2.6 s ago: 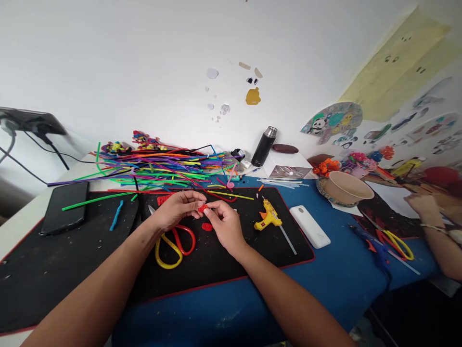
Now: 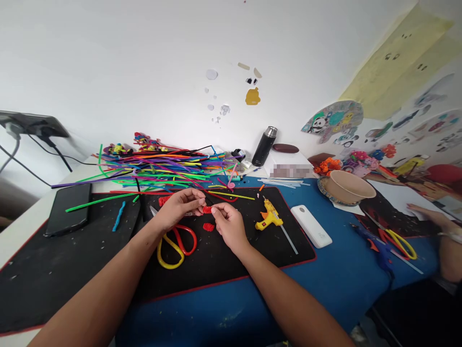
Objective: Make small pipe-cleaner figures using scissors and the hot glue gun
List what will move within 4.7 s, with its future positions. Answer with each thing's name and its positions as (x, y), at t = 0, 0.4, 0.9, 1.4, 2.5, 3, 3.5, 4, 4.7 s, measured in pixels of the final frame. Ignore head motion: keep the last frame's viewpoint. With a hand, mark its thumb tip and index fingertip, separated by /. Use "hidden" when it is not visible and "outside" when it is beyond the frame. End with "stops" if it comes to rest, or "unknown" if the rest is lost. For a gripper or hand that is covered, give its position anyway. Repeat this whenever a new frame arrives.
small red pipe-cleaner coil: (206, 209) (207, 216) (213, 211) (216, 209) (207, 217) (207, 217) (211, 212) (213, 211) (212, 207)
left hand: (206, 201)/(204, 199) (204, 199)/(202, 198) (203, 198)/(202, 197) (204, 199)/(202, 197) (205, 200)/(203, 199) (207, 205)/(204, 205) (204, 217)/(206, 220) (213, 214)/(213, 216) (211, 209)/(212, 210)
right hand: (212, 207)/(210, 210) (212, 213)/(211, 216) (214, 208)/(216, 212) (217, 208)/(219, 211) (212, 213)/(211, 218) (208, 216)/(211, 219) (214, 209)/(215, 214) (215, 210)/(216, 214) (213, 204)/(216, 211)

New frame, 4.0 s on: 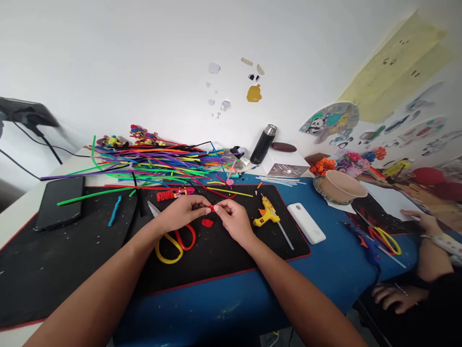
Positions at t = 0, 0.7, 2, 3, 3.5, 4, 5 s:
small red pipe-cleaner coil: (212, 207) (211, 203) (211, 203) (210, 204) (210, 201) (210, 202) (208, 197)
left hand: (213, 210)/(213, 212) (211, 205)/(211, 206) (214, 203)/(213, 205) (212, 204)/(211, 203) (209, 201)/(209, 200) (210, 202)/(209, 201) (209, 197)/(207, 197)
right hand: (215, 206)/(215, 211) (213, 200)/(215, 207) (212, 201)/(216, 209) (215, 201)/(216, 209) (212, 202)/(213, 207) (214, 201)/(214, 208) (212, 216)/(212, 217)

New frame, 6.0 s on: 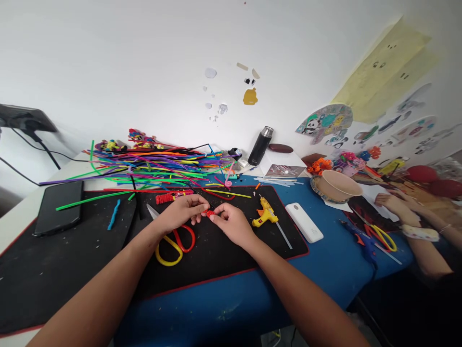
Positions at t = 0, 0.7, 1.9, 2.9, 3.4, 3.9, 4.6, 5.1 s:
small red pipe-cleaner coil: (206, 213) (208, 204) (209, 208) (211, 206) stops
right hand: (210, 217)/(215, 217) (218, 203)/(216, 209) (215, 207)/(217, 213) (217, 203)/(216, 212) (218, 201)/(213, 212) (217, 207)/(215, 219) stops

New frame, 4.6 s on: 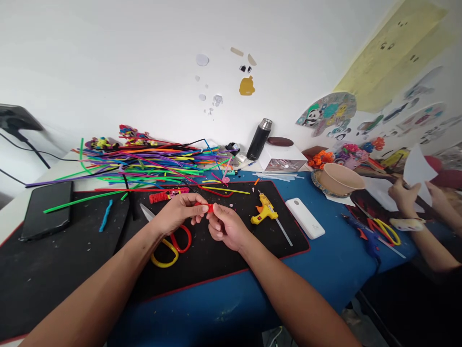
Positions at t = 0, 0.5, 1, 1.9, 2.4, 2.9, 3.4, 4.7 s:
left hand: (211, 210)/(207, 210) (213, 208)/(208, 207) (213, 213)/(210, 204) (214, 214)/(208, 205) (214, 213)/(214, 204) (214, 212)/(215, 206) (205, 198)/(204, 198) (210, 207)/(207, 211)

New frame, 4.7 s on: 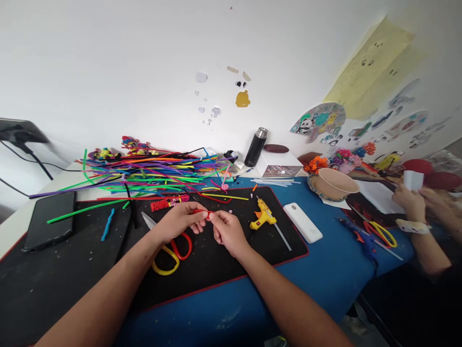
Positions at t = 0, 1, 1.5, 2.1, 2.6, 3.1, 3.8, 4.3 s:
small red pipe-cleaner coil: (209, 216) (202, 208) (203, 211) (202, 214) (202, 216) (202, 216) (204, 207) (204, 211)
small red pipe-cleaner coil: (206, 216) (200, 209) (201, 212) (200, 214) (200, 216) (200, 217) (202, 208) (202, 212)
left hand: (211, 213)/(208, 217) (202, 207)/(198, 210) (203, 209)/(199, 213) (202, 212)/(197, 217) (201, 212)/(196, 217) (202, 213)/(195, 218) (202, 205)/(199, 209) (204, 209)/(199, 213)
right hand: (211, 214)/(210, 223) (206, 202)/(204, 215) (207, 206)/(205, 219) (205, 209)/(204, 222) (205, 211)/(205, 223) (205, 212)/(206, 224) (208, 205)/(206, 218) (206, 208)/(209, 219)

